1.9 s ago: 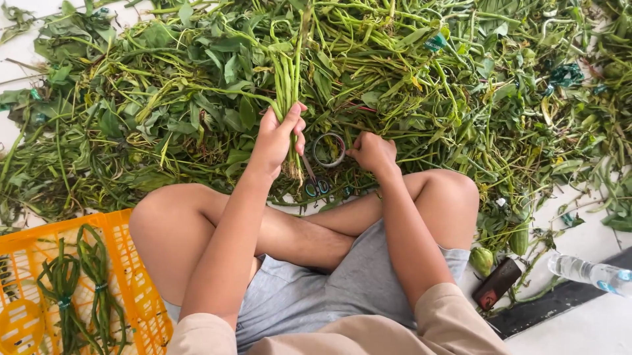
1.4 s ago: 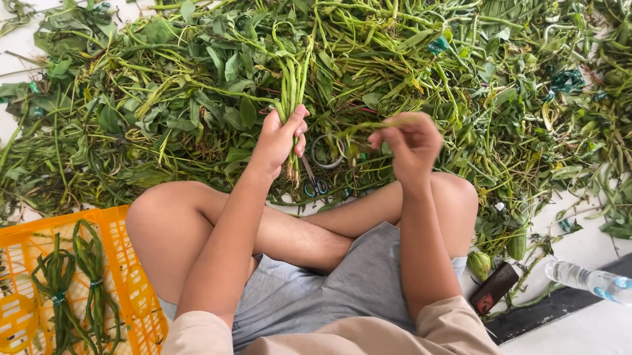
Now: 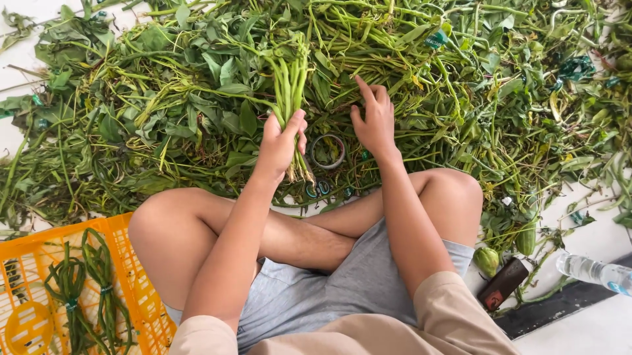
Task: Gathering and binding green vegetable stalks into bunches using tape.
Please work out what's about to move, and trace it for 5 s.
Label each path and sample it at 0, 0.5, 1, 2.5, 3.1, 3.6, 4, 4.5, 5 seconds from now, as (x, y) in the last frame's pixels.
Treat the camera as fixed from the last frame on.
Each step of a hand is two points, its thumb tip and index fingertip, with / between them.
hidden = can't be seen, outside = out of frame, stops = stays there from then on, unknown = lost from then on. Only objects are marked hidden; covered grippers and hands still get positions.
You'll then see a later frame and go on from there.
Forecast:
bunch of green stalks: (290, 112) (283, 109) (310, 123) (284, 110) (275, 107) stops
green stalk: hidden (364, 102) (357, 131) hidden hidden hidden hidden hidden hidden
left hand: (300, 109)/(304, 114) (293, 106)/(297, 110) (323, 121)/(329, 135) (296, 111)/(300, 106) (291, 104)/(289, 110) (289, 101)/(286, 109) (290, 100)/(285, 109) (290, 107)/(286, 110) (292, 105)/(286, 113)
right hand: (355, 106)/(357, 79) (364, 98)/(362, 94) (361, 123)/(355, 123) (362, 76)/(376, 50) (361, 80)/(364, 79) (353, 94)/(365, 62) (348, 95)/(360, 75) (360, 87)/(374, 56) (358, 92)/(371, 73)

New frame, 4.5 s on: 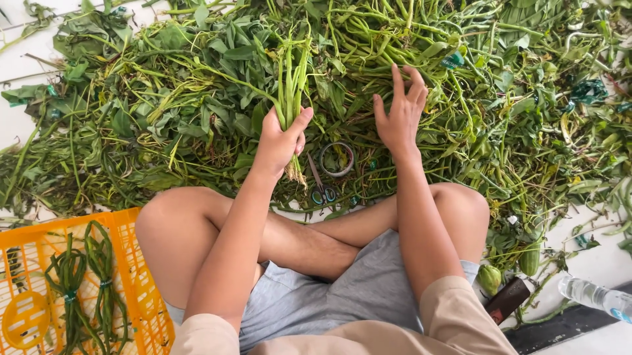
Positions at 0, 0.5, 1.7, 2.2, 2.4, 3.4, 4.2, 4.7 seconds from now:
bunch of green stalks: (290, 110) (291, 113) (292, 115) (294, 115) (295, 115) (331, 136) (290, 113) (296, 116)
green stalk: hidden hidden (382, 92) (385, 133) (373, 131) hidden hidden hidden
green stalk: hidden hidden hidden hidden hidden hidden (362, 175) (378, 121)
left hand: (309, 112)/(304, 114) (310, 111)/(303, 118) (312, 113)/(305, 118) (312, 112)/(307, 120) (307, 110)/(307, 121) (341, 139)/(347, 150) (305, 105)/(305, 117) (314, 111)/(308, 121)
right hand: (377, 96)/(394, 67) (374, 101)/(389, 83) (382, 103)/(390, 99) (405, 126)/(408, 131) (394, 127)/(396, 131) (352, 137)/(355, 137) (358, 163)/(377, 161) (359, 156)/(360, 149)

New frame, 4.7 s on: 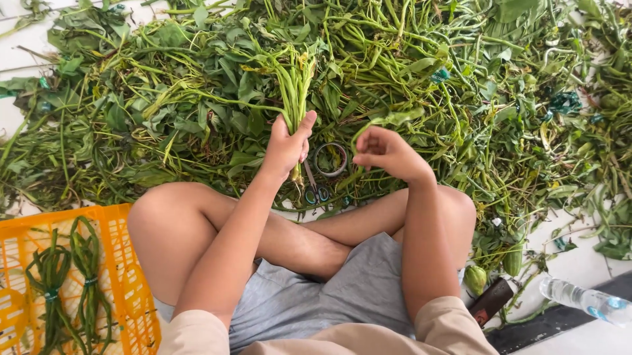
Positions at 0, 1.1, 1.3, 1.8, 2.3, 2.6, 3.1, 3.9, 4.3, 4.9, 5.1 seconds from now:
bunch of green stalks: (295, 116) (272, 88) (290, 114) (291, 112) (288, 110) (289, 107) (302, 121) (287, 95) (292, 116) (279, 110) (276, 109)
green stalk: hidden hidden hidden hidden (406, 81) (401, 117) (328, 116) hidden hidden hidden hidden
green stalk: hidden hidden hidden hidden hidden hidden hidden hidden hidden (380, 53) (404, 53)
left hand: (313, 112)/(306, 122) (295, 97)/(294, 103) (312, 118)/(305, 122) (312, 119)/(306, 122) (309, 115)/(305, 117) (305, 109)/(306, 117) (323, 133)/(317, 125) (304, 118)/(308, 111) (309, 118)/(304, 122) (295, 105)/(291, 110) (291, 103)/(289, 110)
right hand: (356, 157)/(357, 151) (368, 91)/(373, 74) (365, 89)/(371, 64) (361, 86)/(368, 60) (442, 89)/(461, 57) (427, 106)/(432, 64) (333, 129)/(333, 85) (361, 94)/(368, 70) (355, 95)/(362, 79) (404, 90)/(387, 72) (427, 95)/(410, 68)

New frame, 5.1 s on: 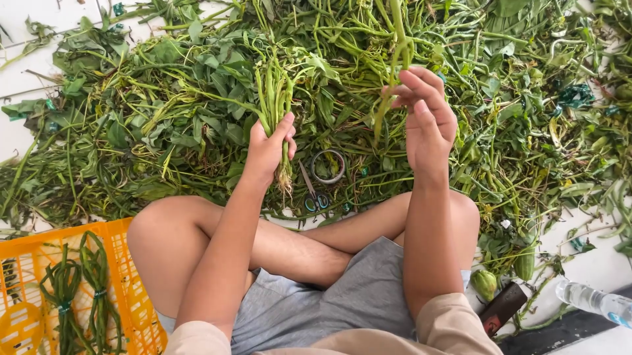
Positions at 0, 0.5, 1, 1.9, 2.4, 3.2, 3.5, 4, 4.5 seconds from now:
bunch of green stalks: (275, 120) (286, 126) (302, 128) (277, 120) (273, 120) (293, 126) (265, 101) (279, 126) (280, 123)
green stalk: (397, 61) (361, 105) hidden hidden hidden hidden hidden hidden hidden
branching green stalk: hidden hidden hidden hidden hidden hidden hidden (360, 95) (349, 107)
left hand: (290, 115)/(288, 120) (292, 112)/(304, 123) (325, 142)/(315, 138) (292, 111)/(295, 124) (289, 107)/(286, 117) (312, 118)/(312, 129) (292, 109)/(283, 77) (293, 116)/(291, 121) (300, 115)/(297, 131)
right hand: (421, 102)/(404, 76) (372, 110)/(354, 111) (331, 128)/(314, 125) (325, 165)/(327, 164) (388, 113)/(387, 108) (307, 166)/(310, 151) (357, 112)/(357, 99) (363, 105)/(375, 91) (351, 147)/(352, 143)

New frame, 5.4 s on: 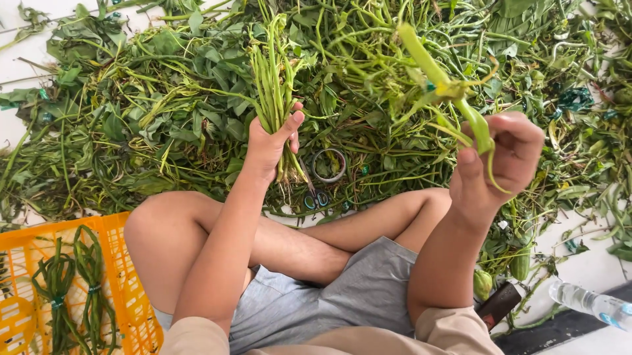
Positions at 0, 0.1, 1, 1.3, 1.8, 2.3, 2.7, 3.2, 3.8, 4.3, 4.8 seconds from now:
bunch of green stalks: (276, 112) (279, 112) (312, 137) (311, 140) (292, 127) (299, 129) (282, 124) (279, 122) (328, 149) (333, 156) (329, 151)
branching green stalk: (449, 91) (426, 81) (352, 146) (348, 142) (326, 116) hidden hidden hidden hidden hidden hidden
green stalk: hidden hidden hidden hidden hidden hidden hidden (479, 130) (356, 118) (362, 118) hidden
left hand: (301, 117)/(300, 108) (306, 114)/(302, 113) (333, 142)/(332, 151) (328, 150)/(327, 153) (306, 128)/(302, 133) (312, 126)/(313, 131) (295, 120)/(290, 119) (303, 120)/(293, 118) (353, 165)/(347, 153) (353, 169)/(349, 159) (349, 161)/(343, 154)
right hand: (467, 148)/(502, 120) (435, 121)/(448, 97) (360, 129)/(357, 143) (357, 120)/(352, 122) (369, 112)/(370, 101) (335, 146)/(334, 113) (354, 140)/(353, 145) (472, 144)/(455, 159) (370, 113)/(360, 118) (385, 107)/(375, 110) (383, 110)/(375, 107)

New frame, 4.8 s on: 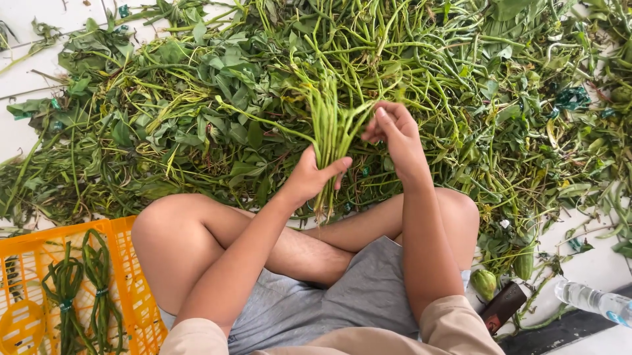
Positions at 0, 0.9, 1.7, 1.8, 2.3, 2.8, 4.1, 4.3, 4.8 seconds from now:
bunch of green stalks: (329, 152) (380, 136) (288, 113) (286, 113) (287, 116) (298, 120) (296, 121) (297, 122) (302, 123)
roll of green tape: (330, 168) (330, 168) (330, 168) (330, 164) (324, 148) (324, 136) stops
left hand: (348, 161)/(343, 155) (357, 172)/(340, 148) (303, 119)/(292, 128) (305, 119)/(292, 127) (301, 119)/(297, 120) (317, 130)/(314, 123) (320, 133)/(307, 129) (322, 136)/(305, 131) (325, 136)/(309, 132)
right hand: (383, 110)/(374, 108) (389, 111)/(384, 99) (315, 179)/(329, 173) (315, 185)/(328, 178) (335, 169)/(340, 169) (341, 160)/(337, 154) (328, 164)/(329, 162) (327, 162)/(331, 163) (325, 166)/(326, 164)

